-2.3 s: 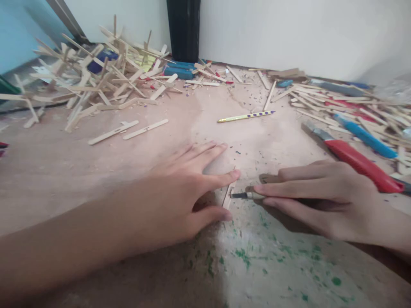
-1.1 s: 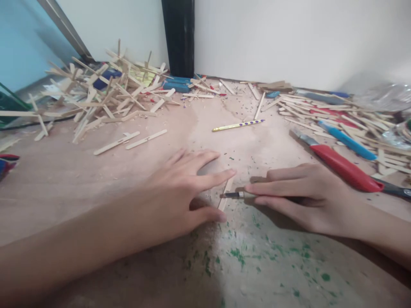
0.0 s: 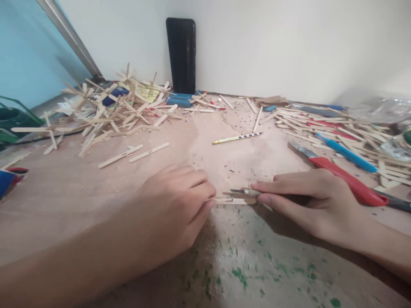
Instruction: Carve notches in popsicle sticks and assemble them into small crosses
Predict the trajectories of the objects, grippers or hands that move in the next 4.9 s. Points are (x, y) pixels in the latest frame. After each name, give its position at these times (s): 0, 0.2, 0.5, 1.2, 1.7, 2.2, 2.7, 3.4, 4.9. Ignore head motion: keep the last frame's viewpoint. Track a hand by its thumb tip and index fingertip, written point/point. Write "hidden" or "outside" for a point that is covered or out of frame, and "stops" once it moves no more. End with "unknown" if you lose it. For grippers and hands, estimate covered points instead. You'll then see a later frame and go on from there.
wooden-handled carving knife: (256, 193) (251, 199) (248, 202) (248, 203) (245, 203) (247, 204) (247, 203) (241, 207) (256, 179)
notched popsicle stick: (230, 201) (228, 201) (224, 203) (225, 203) (224, 203) (225, 204) (225, 203) (221, 204) (234, 213)
left hand: (213, 198)/(208, 209) (213, 199)/(211, 212) (208, 195)/(211, 210) (204, 196)/(213, 213) (201, 197)/(207, 220) (204, 197)/(208, 215) (208, 195)/(209, 214) (207, 195)/(211, 212) (213, 200)/(218, 213)
right hand: (259, 196)/(248, 190) (258, 204)/(240, 199) (264, 209)/(239, 203) (255, 208)/(238, 203) (256, 207)/(237, 203) (254, 206)/(239, 202) (253, 207)/(238, 203) (251, 212)/(234, 206) (261, 182)/(248, 179)

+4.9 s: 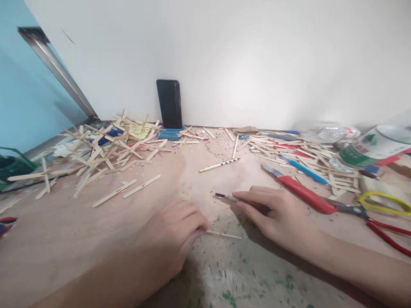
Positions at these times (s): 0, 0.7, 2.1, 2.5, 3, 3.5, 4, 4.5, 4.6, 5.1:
wooden-handled carving knife: (235, 200) (289, 214) (279, 291) (268, 298) outside (255, 294) (261, 283) (246, 280) stops
notched popsicle stick: (220, 234) (226, 265) (228, 283) (227, 284) (232, 284) (233, 285) (234, 269) stops
left hand: (201, 224)/(207, 236) (210, 245)/(216, 257) (207, 264)/(215, 293) (195, 268)/(209, 290) (205, 263)/(208, 279) (210, 263)/(214, 280) (216, 260)/(218, 272) stops
right hand: (238, 203)/(230, 201) (282, 204)/(267, 192) (244, 262)/outside (233, 275)/outside (209, 276)/outside (196, 283)/(239, 307) (265, 202)/(300, 269) (241, 224)/(283, 289) (243, 226)/(284, 291) (242, 223)/(281, 293)

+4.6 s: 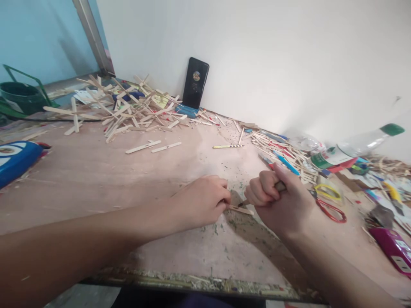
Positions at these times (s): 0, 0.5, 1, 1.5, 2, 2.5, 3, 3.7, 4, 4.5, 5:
wooden-handled carving knife: (265, 192) (263, 193) (255, 203) (264, 194) (283, 185) (278, 191) (270, 190) (269, 193) stops
left hand: (226, 203)/(224, 211) (225, 204)/(225, 211) (224, 205)/(226, 211) (225, 205)/(224, 211) (226, 203)/(233, 213) (224, 204)/(228, 214) stops
right hand: (276, 160)/(282, 199) (274, 160)/(280, 200) (256, 177)/(270, 210) (269, 169)/(281, 204) (284, 161)/(283, 198) (292, 158)/(284, 203) (283, 159)/(280, 204) stops

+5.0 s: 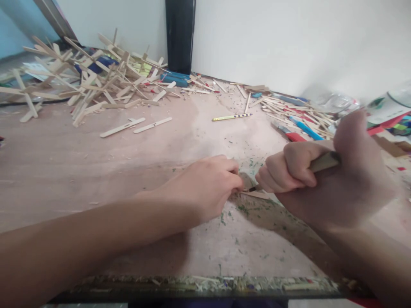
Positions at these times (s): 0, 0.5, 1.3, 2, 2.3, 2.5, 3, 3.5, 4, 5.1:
wooden-handled carving knife: (303, 170) (303, 170) (304, 171) (309, 170) (307, 171) (301, 175) (308, 172) (301, 177) (295, 174) (276, 146)
notched popsicle stick: (251, 193) (251, 193) (251, 193) (252, 193) (251, 193) (250, 193) (250, 192) (250, 194) (253, 195) (252, 176)
left hand: (230, 189)/(237, 197) (229, 189)/(237, 198) (230, 189)/(236, 198) (229, 189)/(238, 197) (228, 190)/(237, 198) (227, 190)/(237, 198) (227, 189)/(237, 198) (225, 190)/(238, 196) (229, 188)/(238, 199) (251, 184)/(246, 181)
right hand: (345, 98)/(322, 187) (338, 99)/(319, 187) (342, 103)/(321, 188) (341, 98)/(319, 188) (315, 111)/(319, 184) (309, 127)/(314, 188) (326, 112)/(327, 185) (329, 115)/(319, 188) (352, 126)/(325, 194) (257, 136)/(256, 126)

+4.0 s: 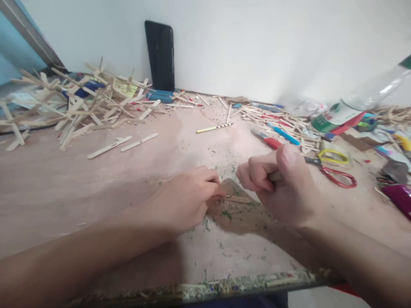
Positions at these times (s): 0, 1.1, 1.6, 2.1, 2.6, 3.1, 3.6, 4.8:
wooden-handled carving knife: (268, 175) (254, 151) (288, 163) stops
notched popsicle stick: (234, 198) (232, 181) (186, 161) (208, 166) (228, 171) (254, 151) (256, 160) (233, 164)
notched popsicle stick: (110, 147) (110, 147) (110, 147) (110, 147) (110, 147) (110, 147) (110, 147) (142, 145)
notched popsicle stick: (139, 142) (139, 142) (139, 142) (139, 142) (139, 142) (139, 142) (139, 142) (148, 148)
left hand: (212, 194)/(221, 204) (230, 189)/(227, 186) (193, 147)/(189, 135) unknown
right hand: (274, 142)/(279, 192) (234, 144)/(234, 135) (235, 144)/(236, 134) (271, 110)/(273, 102) (228, 175)/(225, 169) (254, 156)/(248, 150) (264, 153)/(258, 156) (245, 167)/(240, 173)

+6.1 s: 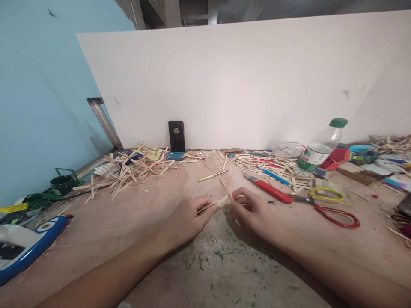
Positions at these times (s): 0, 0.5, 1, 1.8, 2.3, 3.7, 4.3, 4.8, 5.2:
notched popsicle stick: (226, 190) (230, 187) (226, 190) (223, 193) (223, 198) (222, 196) (239, 185) (233, 184) (232, 186)
notched popsicle stick: (209, 205) (209, 198) (213, 205) (198, 189) (213, 189) (229, 205) (238, 194) (235, 199) (232, 197)
notched popsicle stick: (220, 203) (220, 202) (219, 216) (216, 218) (216, 218) (218, 217) (215, 200) (222, 201) (221, 205)
left hand: (219, 205)/(208, 218) (212, 199)/(212, 212) (221, 207)/(221, 211) (208, 191)/(206, 199) (210, 199)/(204, 200) (216, 225)/(210, 223) (218, 202)/(209, 207) (220, 213)/(216, 213) (220, 211)/(221, 209)
right hand: (228, 201)/(232, 202) (229, 196)/(233, 200) (232, 200)/(233, 203) (229, 201)/(234, 207) (226, 207)/(228, 210) (227, 198)/(228, 207) (237, 188)/(233, 195) (233, 198)/(237, 201) (231, 198)/(238, 202)

